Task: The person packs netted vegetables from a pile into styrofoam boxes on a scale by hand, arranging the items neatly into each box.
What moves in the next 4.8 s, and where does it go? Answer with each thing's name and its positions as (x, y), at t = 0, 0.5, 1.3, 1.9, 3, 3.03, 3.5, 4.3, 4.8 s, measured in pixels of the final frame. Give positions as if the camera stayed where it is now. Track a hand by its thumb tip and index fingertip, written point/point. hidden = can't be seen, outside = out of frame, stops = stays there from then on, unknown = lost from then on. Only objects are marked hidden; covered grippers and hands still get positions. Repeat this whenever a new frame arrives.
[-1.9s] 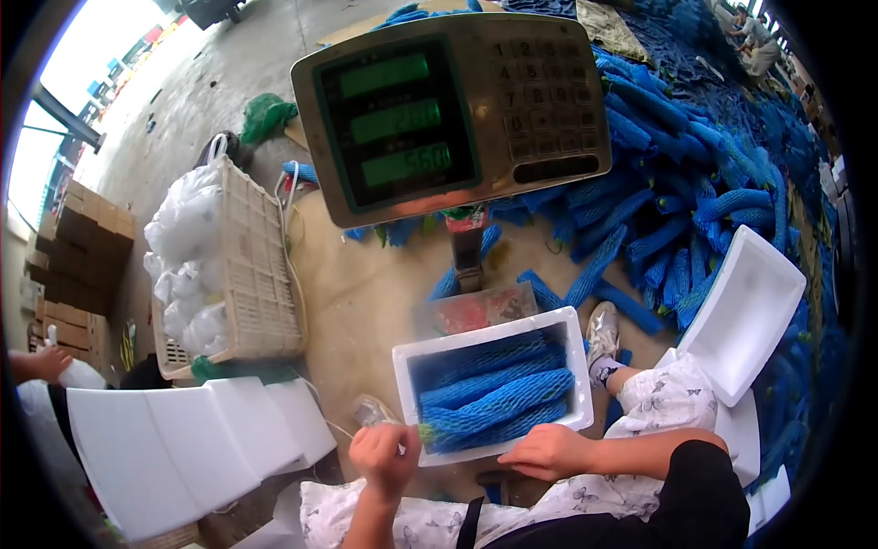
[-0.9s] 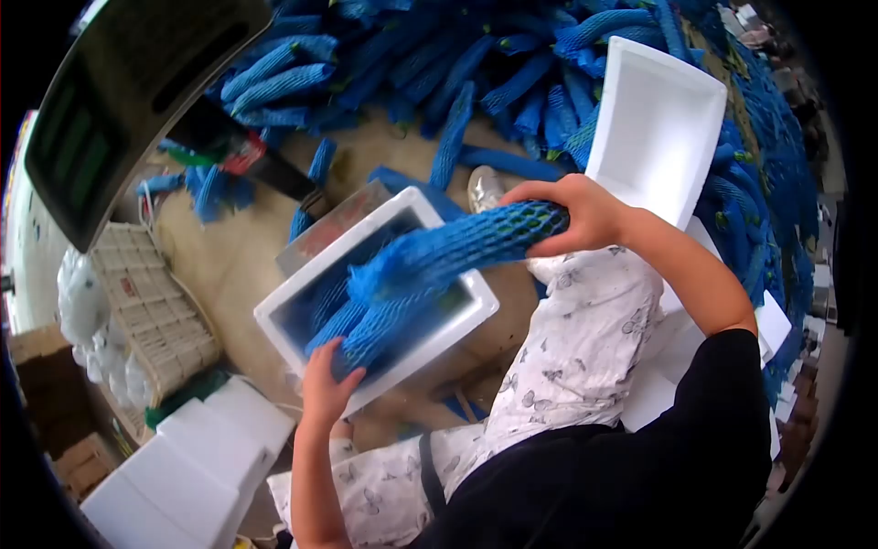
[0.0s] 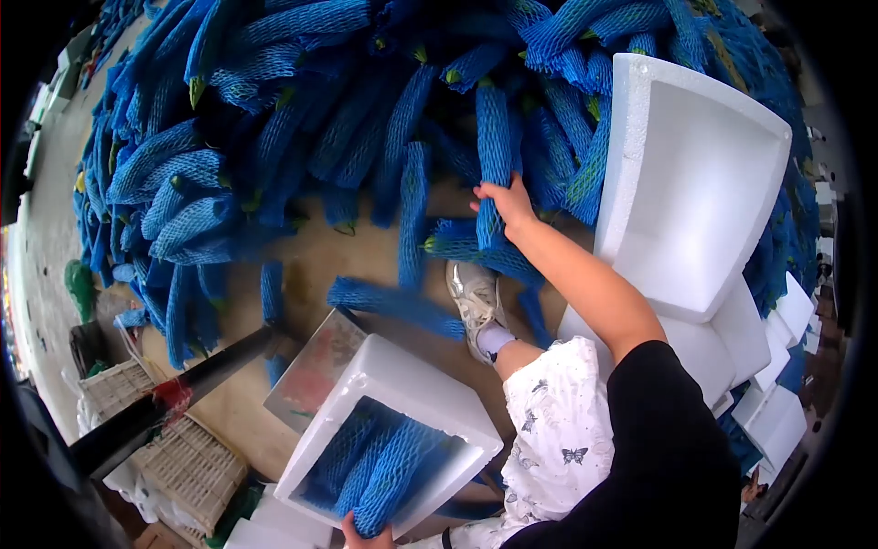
gourd in blue net: (492, 162) (390, 540) outside (400, 519) (423, 481) stops
gourd in blue net: (333, 445) (333, 445) (333, 445) (333, 445) (338, 442) (336, 446) (296, 425) (485, 204) (485, 204)
gourd in blue net: (475, 65) hidden hidden hidden hidden hidden hidden (477, 67) (501, 150)
gourd in blue net: (362, 471) (362, 471) (362, 471) (362, 471) (356, 480) (355, 480) (356, 477) (369, 452) (377, 453)
gourd in blue net: (394, 475) (388, 476) (397, 457) stops
left hand: (389, 518)/(350, 510) (367, 516)/(325, 506) outside (354, 537)/(325, 526) (353, 499)/(331, 492) (353, 498)/(330, 491) (350, 514)/(332, 494) (377, 472)/(347, 448) (385, 463)/(355, 451)
right hand: (476, 186)/(491, 172) (472, 468)/(410, 489) (425, 548)/outside outside (371, 454)/(336, 439) (370, 457)/(336, 443) (339, 484)/(327, 435) (470, 51)/(515, 45) (510, 207)/(534, 152)

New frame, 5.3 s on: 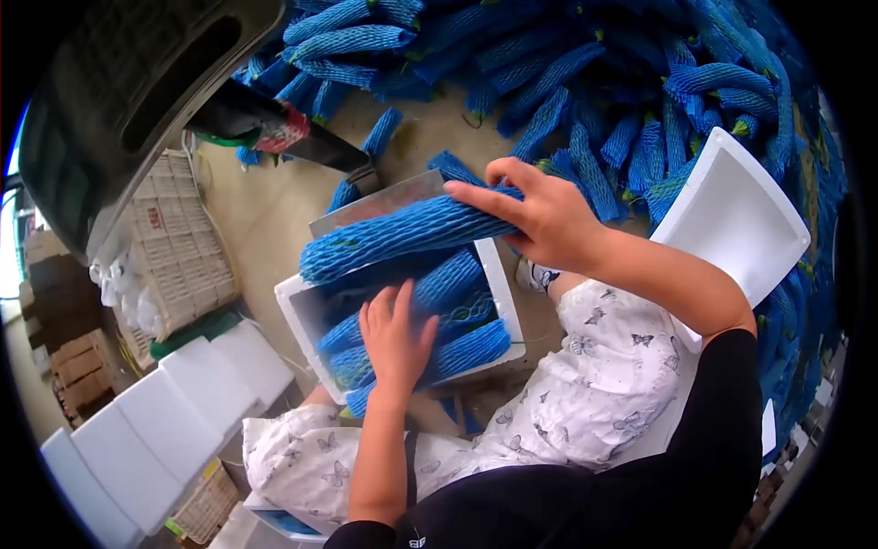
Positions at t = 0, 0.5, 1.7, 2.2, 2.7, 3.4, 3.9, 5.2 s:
gourd in blue net: (409, 231) (369, 300) (518, 202) (597, 131) (597, 131) (597, 131) (597, 131) hidden
gourd in blue net: hidden hidden (715, 208) (685, 180) (606, 176) hidden hidden hidden
gourd in blue net: hidden hidden (683, 141) (683, 141) (685, 144) (535, 180) (609, 173) hidden
gourd in blue net: (425, 295) (342, 342) (417, 295) (413, 294) (413, 290) (420, 292) (411, 288) (409, 300)
left hand: (429, 321)/(410, 285) (321, 415)/(314, 433) (393, 328)/(373, 303) (387, 323)/(368, 296) (385, 320)/(367, 295) (398, 330)/(384, 300) (391, 321)/(371, 294) (398, 323)/(378, 296)
right hand: (502, 226)/(455, 190) (462, 430)/(469, 430) (588, 255)/(602, 211) (660, 183)/(679, 197) (672, 163)/(690, 161) (569, 231)/(582, 171) (604, 216)/(620, 180) (654, 239)/(679, 178)

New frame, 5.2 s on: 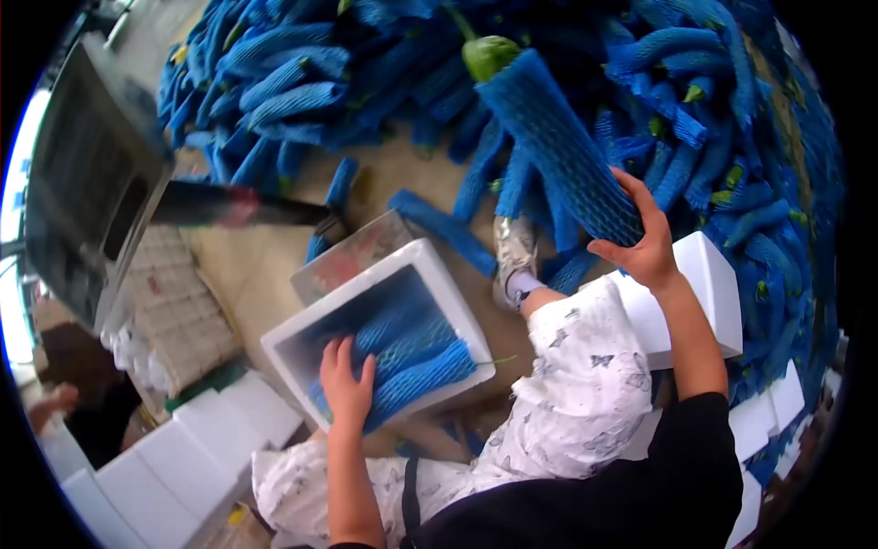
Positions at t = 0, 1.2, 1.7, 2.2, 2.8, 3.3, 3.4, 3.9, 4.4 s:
gourd in blue net: (556, 144) (313, 339) (339, 331) (332, 301) (351, 362) (329, 356) (327, 359) (328, 331) (331, 332)
gourd in blue net: (377, 339) (314, 383) (350, 369) (338, 351) (310, 339) (303, 338) (303, 339) (347, 377) (338, 366)
left hand: (370, 361)/(349, 339) (331, 436)/(320, 444) (360, 365)/(337, 354) (344, 361)/(322, 332) (306, 352)/(299, 327) (301, 354)/(294, 327) (305, 354)/(296, 324) (350, 374)/(340, 352) (348, 379)/(329, 365)
right hand: (589, 245)/(606, 172) (390, 431)/(375, 426) (376, 324)/(340, 320) (364, 373)/(355, 253) (374, 367)/(342, 342) (341, 361)/(299, 378) (342, 361)/(290, 372) (322, 349)/(288, 363) (349, 341)/(328, 334)

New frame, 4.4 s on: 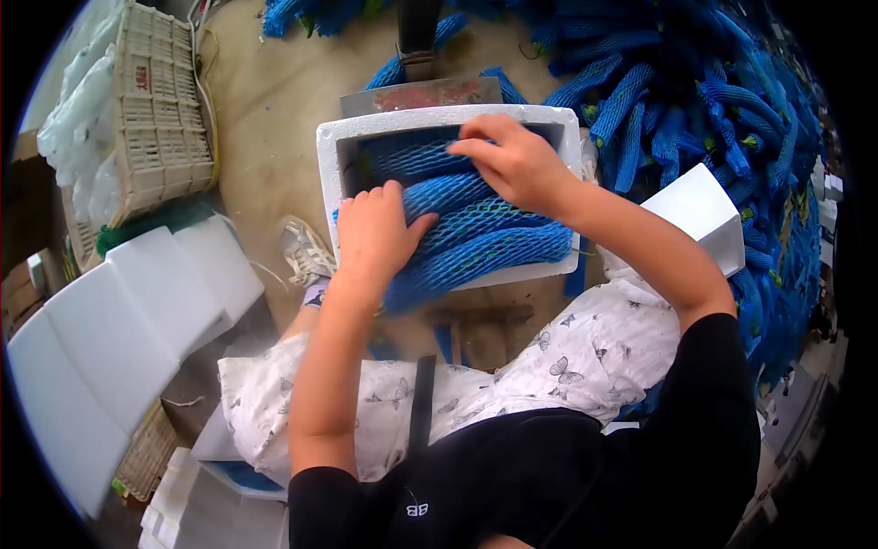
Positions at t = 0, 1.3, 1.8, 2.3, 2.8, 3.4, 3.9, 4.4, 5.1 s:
gourd in blue net: (480, 261) (480, 261) (480, 261) (480, 261) (480, 261) (480, 261) (480, 261) (480, 261) (451, 299)
gourd in blue net: (432, 154) (465, 142) stops
gourd in blue net: (428, 199) (452, 181) (409, 105) (398, 90) (405, 86) (405, 88) (433, 108) (461, 224) (484, 200)
gourd in blue net: (473, 222) (473, 223) (451, 232) (459, 226) (457, 182) (452, 185) (452, 181) (460, 172) (460, 172)
left hand: (419, 225)/(396, 200) (443, 221)/(421, 180) (373, 164)/(359, 119) (369, 152)/(347, 114) (368, 154)/(348, 111) (364, 160)/(352, 119) (373, 171)/(368, 130) (416, 247)/(426, 197) (449, 223)/(467, 170)
right hand: (471, 167)/(450, 148) (517, 229)/(530, 192) (521, 220)/(501, 181) (451, 241)/(404, 255) (447, 203)/(396, 174) (507, 195)/(483, 183) (547, 172)/(537, 153) (525, 211)/(526, 189) (455, 296)/(444, 280)

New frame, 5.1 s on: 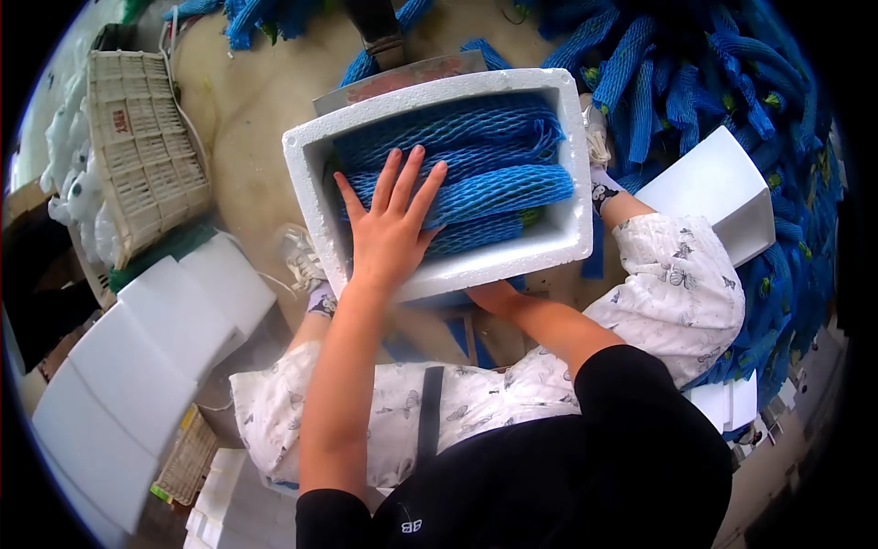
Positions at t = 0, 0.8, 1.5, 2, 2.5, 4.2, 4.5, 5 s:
white styrofoam box: (442, 185) (442, 185) (442, 185) (442, 185) (427, 191) outside stops
white styrofoam box: (711, 195) (711, 195) (711, 195) (711, 195) (711, 195) hidden (739, 178) (442, 182)
gourd in blue net: (460, 295) (458, 256) (457, 238) (469, 237) (472, 219) hidden hidden hidden
gourd in blue net: (473, 195) (471, 197) (470, 194) (461, 205) (431, 220) hidden hidden hidden
left hand: (437, 225)/(445, 167) (423, 229)/(454, 179) (428, 221)/(455, 183) (453, 267)/(465, 202) (337, 248)/(317, 222) unknown
right hand: (467, 288)/(455, 272) (468, 287)/(436, 243) (548, 221)/(556, 221) (545, 227)/(525, 218) (559, 169)/(558, 145) unknown

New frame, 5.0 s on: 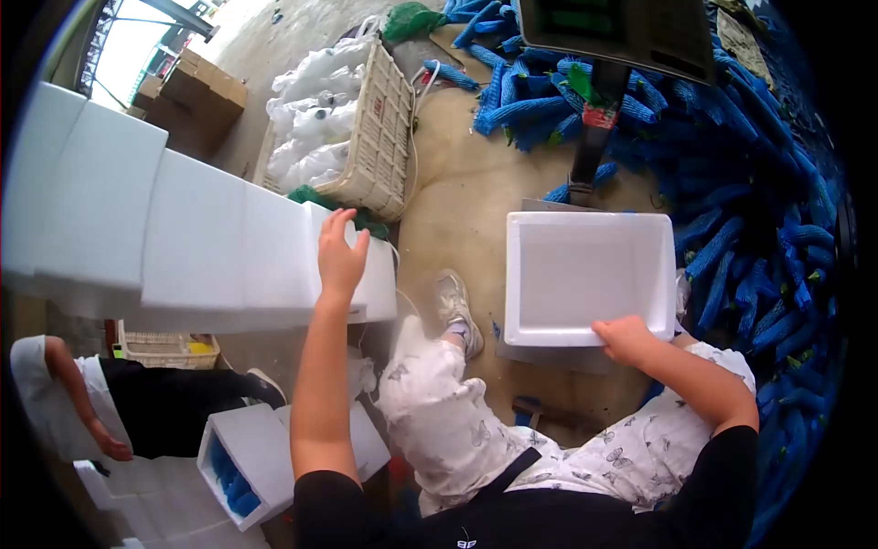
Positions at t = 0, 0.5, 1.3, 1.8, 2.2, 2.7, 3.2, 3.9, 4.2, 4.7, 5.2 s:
white styrofoam box: (590, 279) (594, 303) (618, 231) (609, 280) (595, 291) (588, 295) (583, 288) stops
ice bottle in white plastic bag: hidden (330, 157) (409, 206) (572, 287) (570, 307) (569, 308) (574, 315) stops
pair of gourds in blue nets: hidden hidden hidden (761, 291) (766, 291) (754, 296) (736, 269) (607, 270) (600, 263) (596, 260) (642, 261)
left hand: (364, 233)/(352, 213) (339, 168)/(329, 146) (276, 166)/(263, 152) (565, 290)/(571, 251) (568, 325)/(581, 293) (568, 328)/(581, 295) (680, 258)/(716, 247) (560, 264)/(568, 241) (541, 282)/(546, 264) (532, 279)/(539, 254) (577, 313)/(584, 303)
right hand: (602, 347)/(602, 332) (603, 359)/(590, 331) (489, 269)/(495, 174) (595, 329)/(582, 301) (736, 275)/(747, 263) (737, 325)/(749, 304) (749, 354)/(738, 323) (621, 301)/(621, 286) (620, 285)/(614, 271) (602, 280)/(600, 272) (664, 266)/(663, 258)

